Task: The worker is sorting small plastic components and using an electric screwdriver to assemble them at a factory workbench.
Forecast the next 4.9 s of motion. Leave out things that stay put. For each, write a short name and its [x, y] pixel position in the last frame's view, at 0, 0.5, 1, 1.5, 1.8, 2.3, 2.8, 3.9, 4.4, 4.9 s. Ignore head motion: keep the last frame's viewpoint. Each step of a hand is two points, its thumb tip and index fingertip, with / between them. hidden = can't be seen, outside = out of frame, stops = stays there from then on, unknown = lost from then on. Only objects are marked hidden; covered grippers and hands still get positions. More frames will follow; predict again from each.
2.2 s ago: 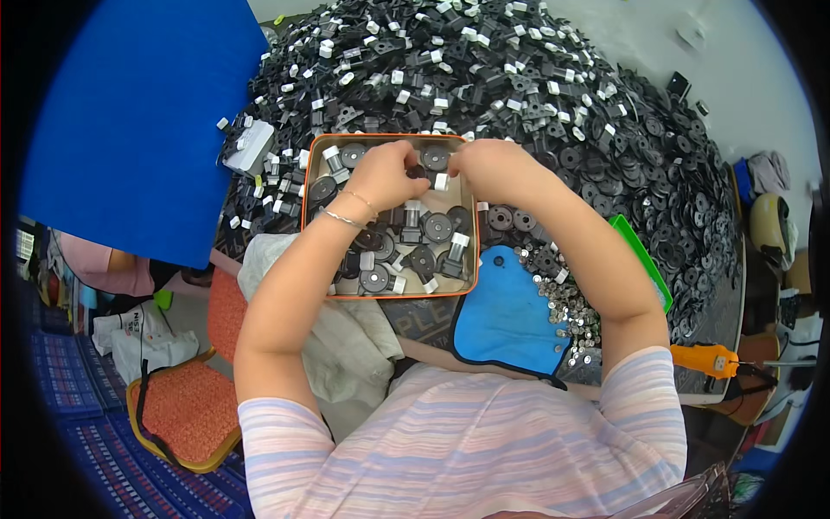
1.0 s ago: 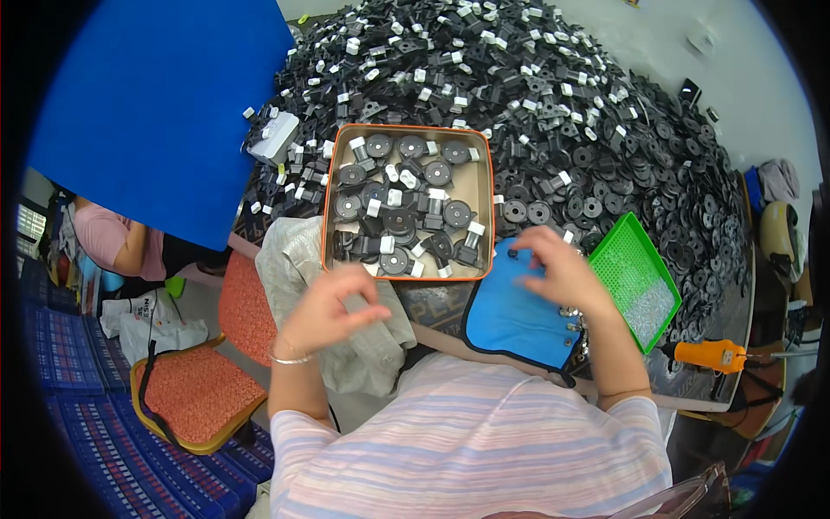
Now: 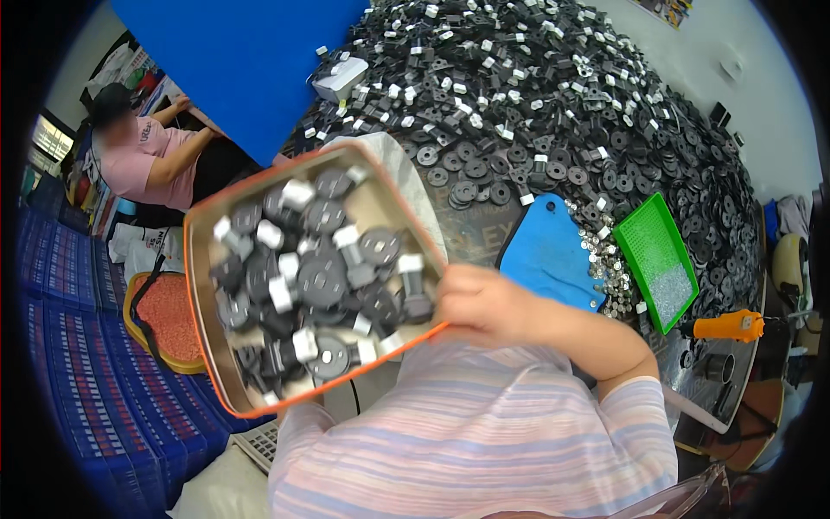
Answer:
orange square tin tray: [315, 275] [350, 318] [349, 265] [339, 262] [376, 109] [467, 51] [479, 52] [425, 89] [433, 94] [433, 94]
bunch of assembled black and white plastic parts: [311, 283] [350, 313] hidden hidden hidden hidden hidden hidden hidden hidden
white woven sack: [402, 188] [374, 218] [349, 239] [350, 232] stops
left hand: [315, 319]/[290, 315] [315, 315]/[306, 306] [263, 296]/[250, 270] [255, 273]/[251, 259] [238, 245]/[231, 241] [502, 209]/[492, 157] [407, 94]/[375, 90] [561, 191]/[568, 159] [528, 221]/[527, 166] [507, 224]/[523, 212]
right hand: [436, 345]/[445, 323] [423, 355]/[426, 337] [388, 282]/[392, 289] [395, 274]/[388, 283] [531, 184]/[500, 170] [496, 114]/[508, 110] [511, 120]/[517, 112] [484, 134]/[484, 133] [575, 168]/[579, 141] [614, 323]/[620, 314]

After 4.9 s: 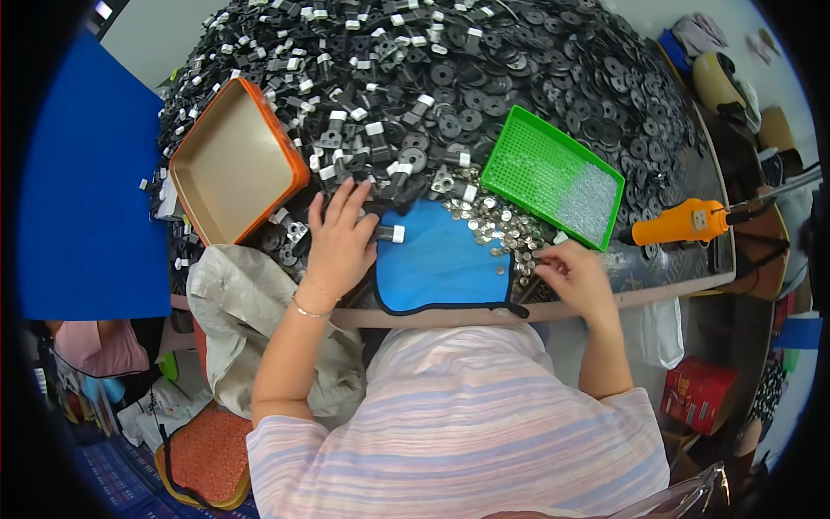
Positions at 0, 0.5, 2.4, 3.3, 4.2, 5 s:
black triangular bracket with white tip: [385, 234] [401, 276] stops
black triangular bracket with white tip: hidden [358, 221] [338, 218] [409, 229] [413, 238] [391, 241]
black triangular bracket with white tip: hidden [394, 172] [394, 172] [398, 151] [426, 209] [422, 210]
left hand: [368, 243]/[374, 223] [435, 299]/[417, 241] [345, 221]/[338, 211] [391, 219]/[389, 206] [395, 251]/[403, 237] [357, 191]/[355, 166]
right hand: [539, 271]/[542, 258] [463, 205]/[458, 183] [424, 197]/[401, 171] [406, 160]/[403, 132] [435, 213]/[429, 203] [424, 185]/[416, 169]

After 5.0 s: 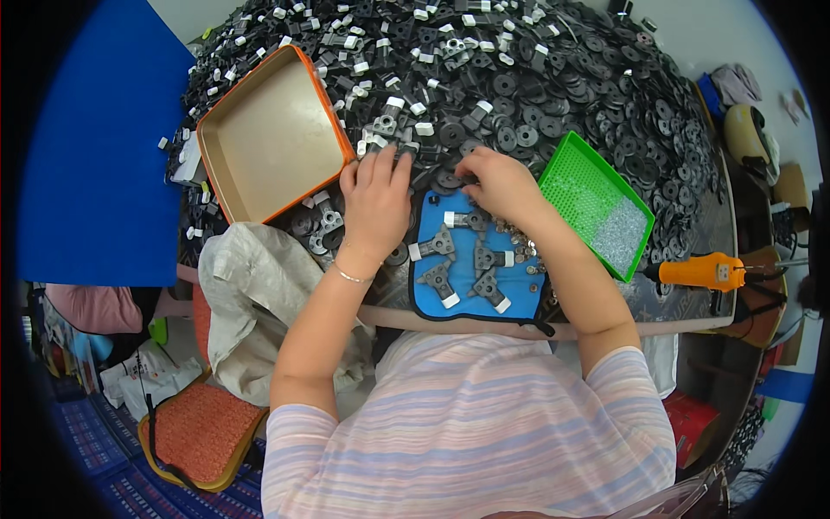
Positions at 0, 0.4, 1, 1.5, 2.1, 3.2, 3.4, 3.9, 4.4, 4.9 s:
black triangular bracket with white tip: hidden hidden [521, 256] [533, 296] [528, 303] stops
left hand: [404, 187]/[407, 161] [403, 167]/[415, 160] [490, 289]/[514, 275] [514, 325]/[524, 317] [505, 318]/[509, 308] [510, 322]/[517, 292] [506, 323]/[517, 283] [474, 278]/[472, 252] [459, 269]/[456, 250] [456, 272]/[452, 250]
right hand: [470, 191]/[465, 174] [519, 246]/[517, 230] [520, 268]/[517, 257] [550, 309]/[550, 303] [542, 272]/[542, 265] [521, 304]/[529, 294] [538, 291]/[537, 283] [512, 271]/[512, 265] [489, 260]/[486, 242] [491, 261]/[484, 241]

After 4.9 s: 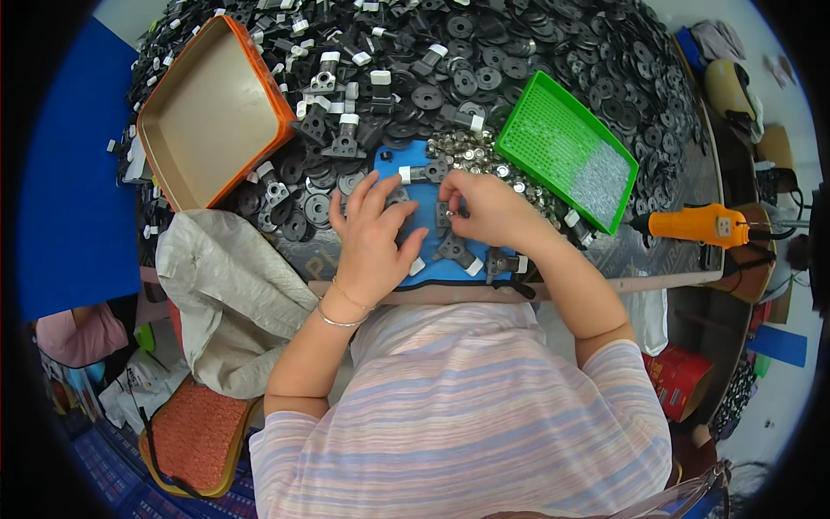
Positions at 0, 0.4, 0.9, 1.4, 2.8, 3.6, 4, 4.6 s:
left hand: [419, 236]/[412, 211] [412, 235]/[405, 211] [401, 233]/[393, 210] [394, 231]/[386, 208] [387, 226]/[379, 204] [386, 235]/[377, 212] [386, 234]/[376, 210] [383, 251]/[372, 223]
right hand: [457, 220]/[448, 198] [454, 202]/[447, 186] [441, 171]/[440, 151] [440, 174]/[437, 157] [483, 197]/[486, 190] [464, 251]/[469, 230] [467, 250]/[466, 230] [432, 241]/[440, 232]

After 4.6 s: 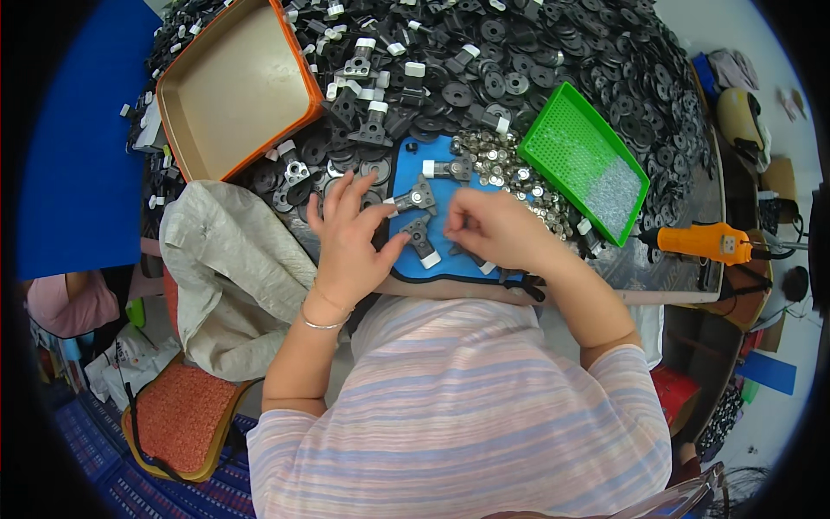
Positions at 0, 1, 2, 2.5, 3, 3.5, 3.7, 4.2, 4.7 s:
black plastic disc: hidden hidden [453, 136] [466, 166] stops
black plastic disc: hidden hidden hidden [459, 93] [459, 93] [457, 95] [474, 116] [483, 209] [472, 215]
left hand: [400, 241]/[392, 212] [411, 243]/[402, 220] [431, 156]/[436, 150] [454, 189]/[459, 161] [455, 188]/[458, 155] [443, 109]/[446, 105] [447, 133]/[455, 126] [442, 207]/[455, 197] [419, 199]/[422, 191]
right hand: [452, 235]/[460, 227] [423, 231]/[430, 212] [510, 227]/[519, 212] [513, 232]/[520, 218] [508, 235]/[514, 221] [517, 240]/[524, 226] [519, 238]/[526, 216] [474, 232]/[475, 190] [468, 237]/[459, 196]

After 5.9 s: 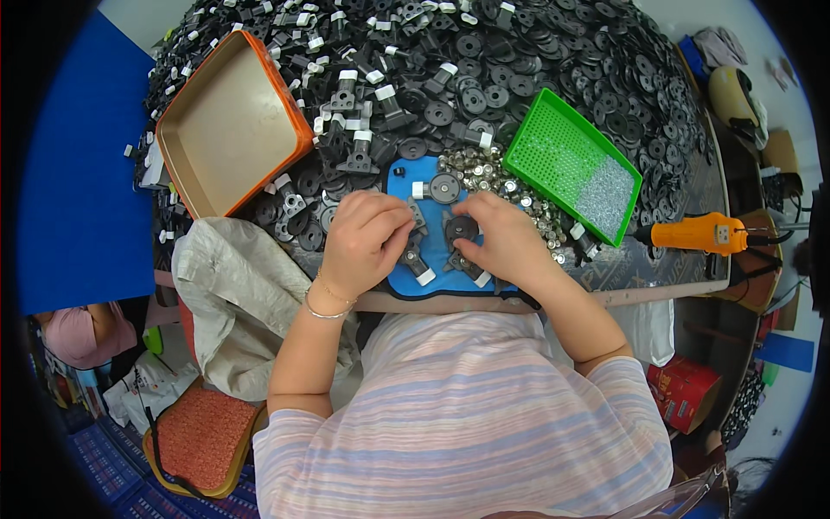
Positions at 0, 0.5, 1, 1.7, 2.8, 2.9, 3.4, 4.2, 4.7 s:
black plastic disc: hidden hidden hidden hidden [393, 242] [393, 243] [382, 248] [369, 243] [368, 238]
black plastic disc: hidden hidden hidden hidden [477, 104] [477, 104] [477, 104] [480, 101] [407, 217]
left hand: [407, 224]/[408, 216] [408, 224]/[408, 217] [407, 222]/[407, 216] [383, 225]/[382, 219] [406, 241]/[400, 225] [406, 241]/[401, 226] [399, 242]/[396, 226] [388, 241]/[381, 226] [388, 237]/[379, 221]
right hand: [461, 246]/[457, 210] [458, 250]/[458, 213] [460, 245]/[457, 212] [521, 121]/[517, 117] [473, 286]/[467, 276] [466, 288]/[462, 274] [468, 281]/[475, 246] [479, 116]/[482, 90] [434, 209]/[385, 194]

